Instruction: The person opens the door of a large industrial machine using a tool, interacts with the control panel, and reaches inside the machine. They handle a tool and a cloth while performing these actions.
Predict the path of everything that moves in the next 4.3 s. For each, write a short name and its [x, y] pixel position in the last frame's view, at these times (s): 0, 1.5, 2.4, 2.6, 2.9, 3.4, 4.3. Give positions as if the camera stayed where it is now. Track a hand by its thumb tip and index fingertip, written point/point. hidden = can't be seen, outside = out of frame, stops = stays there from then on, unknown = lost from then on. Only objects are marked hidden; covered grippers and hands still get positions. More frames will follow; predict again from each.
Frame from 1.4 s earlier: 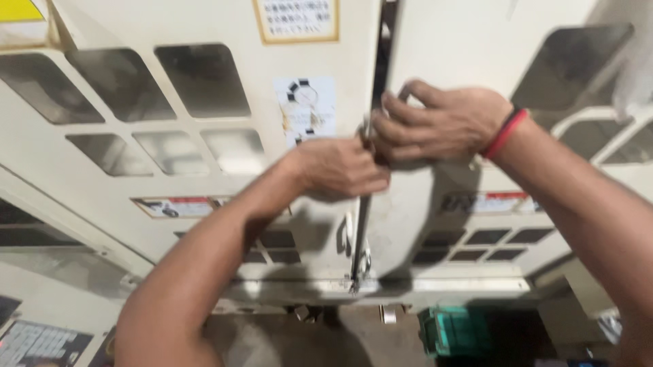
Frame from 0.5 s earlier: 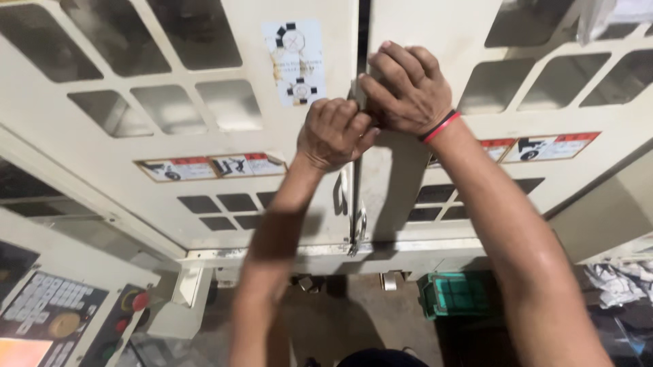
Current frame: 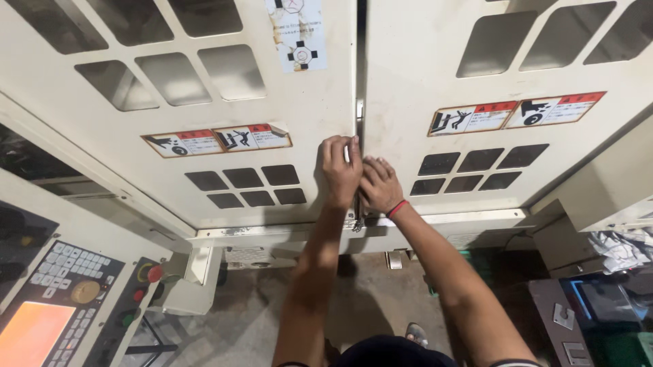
left hand: [354, 140]/[349, 142] [371, 166]/[362, 161] [371, 178]/[360, 169] [370, 176]/[358, 167] [369, 177]/[357, 169] stops
right hand: [360, 188]/[358, 173] [353, 202]/[358, 193] [352, 195]/[352, 191] [355, 190]/[355, 183] [356, 191]/[352, 184] [363, 187]/[355, 184] [356, 180]/[349, 179]

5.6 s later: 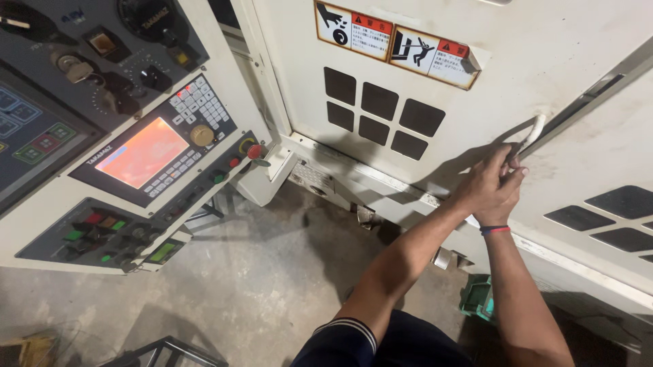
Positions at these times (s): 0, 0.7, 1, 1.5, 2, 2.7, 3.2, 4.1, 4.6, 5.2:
right hand: [497, 175]/[489, 171] [496, 178]/[487, 174] [495, 179]/[487, 176] [492, 180]/[484, 177] [492, 179]/[484, 178] [484, 166]/[483, 166] [495, 156]/[504, 158] [482, 174]/[477, 166] [489, 182]/[482, 172] [473, 181]/[484, 171]

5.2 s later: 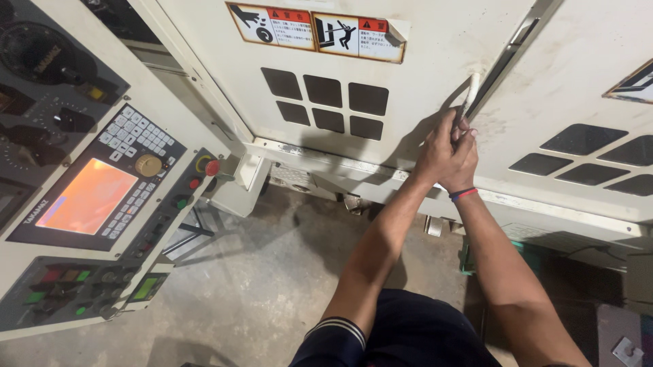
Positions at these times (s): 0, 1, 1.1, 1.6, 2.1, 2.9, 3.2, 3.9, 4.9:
right hand: [435, 144]/[443, 133] [430, 144]/[441, 133] [430, 144]/[442, 134] [434, 143]/[454, 125] [437, 142]/[456, 123] [432, 146]/[445, 128] [431, 146]/[438, 136] [432, 146]/[442, 134] [438, 139]/[457, 119]

